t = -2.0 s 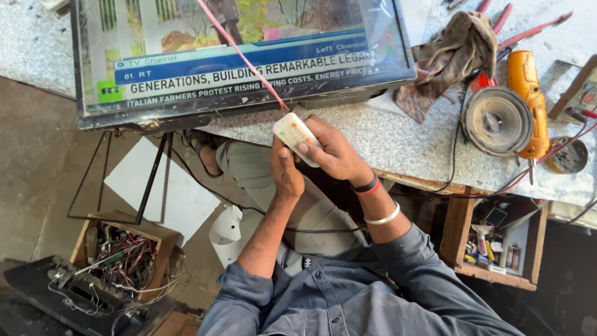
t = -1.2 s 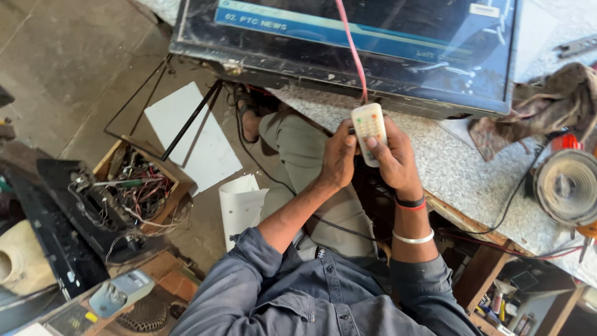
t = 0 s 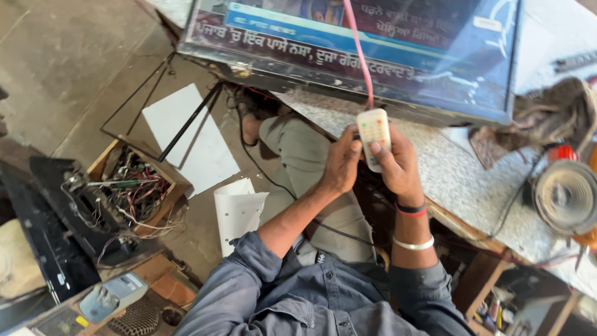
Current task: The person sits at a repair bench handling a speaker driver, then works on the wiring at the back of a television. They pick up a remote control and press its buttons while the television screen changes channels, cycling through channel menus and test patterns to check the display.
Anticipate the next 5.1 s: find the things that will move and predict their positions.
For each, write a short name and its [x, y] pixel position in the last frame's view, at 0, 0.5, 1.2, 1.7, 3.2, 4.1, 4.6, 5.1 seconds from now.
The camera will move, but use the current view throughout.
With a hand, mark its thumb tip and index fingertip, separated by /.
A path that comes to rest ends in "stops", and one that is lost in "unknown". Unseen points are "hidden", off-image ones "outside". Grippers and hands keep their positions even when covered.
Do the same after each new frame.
left hand: [357, 145]/[370, 130] [352, 146]/[365, 137] [353, 145]/[367, 134] [356, 145]/[369, 131] [344, 150]/[358, 133] [347, 150]/[360, 142] stops
right hand: [375, 144]/[368, 131] [369, 146]/[366, 141] [372, 145]/[367, 136] [376, 144]/[368, 132] [368, 151]/[365, 142] stops

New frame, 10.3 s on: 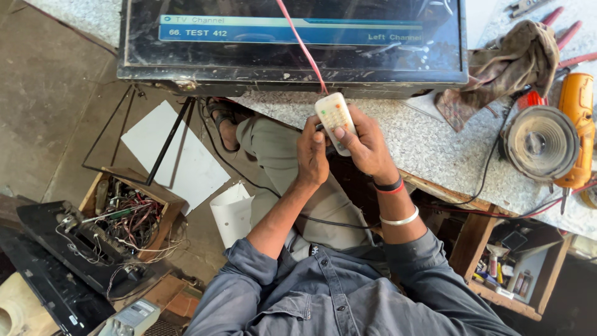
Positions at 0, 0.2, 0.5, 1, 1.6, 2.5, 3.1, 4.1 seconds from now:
small white remote control: [336, 122] [355, 116] [364, 115] [346, 124] [358, 118] [358, 118] [351, 122] [346, 125]
left hand: [316, 136]/[331, 121] [317, 137]/[333, 119] [317, 137]/[335, 122] [317, 137]/[334, 128] [318, 137]/[336, 126] [321, 135]/[337, 131] stops
right hand: [338, 129]/[335, 119] [353, 122]/[360, 86] [360, 120]/[383, 72] [346, 131]/[347, 89] [354, 124]/[388, 70] [354, 127]/[382, 74] [351, 130]/[363, 79] [346, 132]/[349, 89]

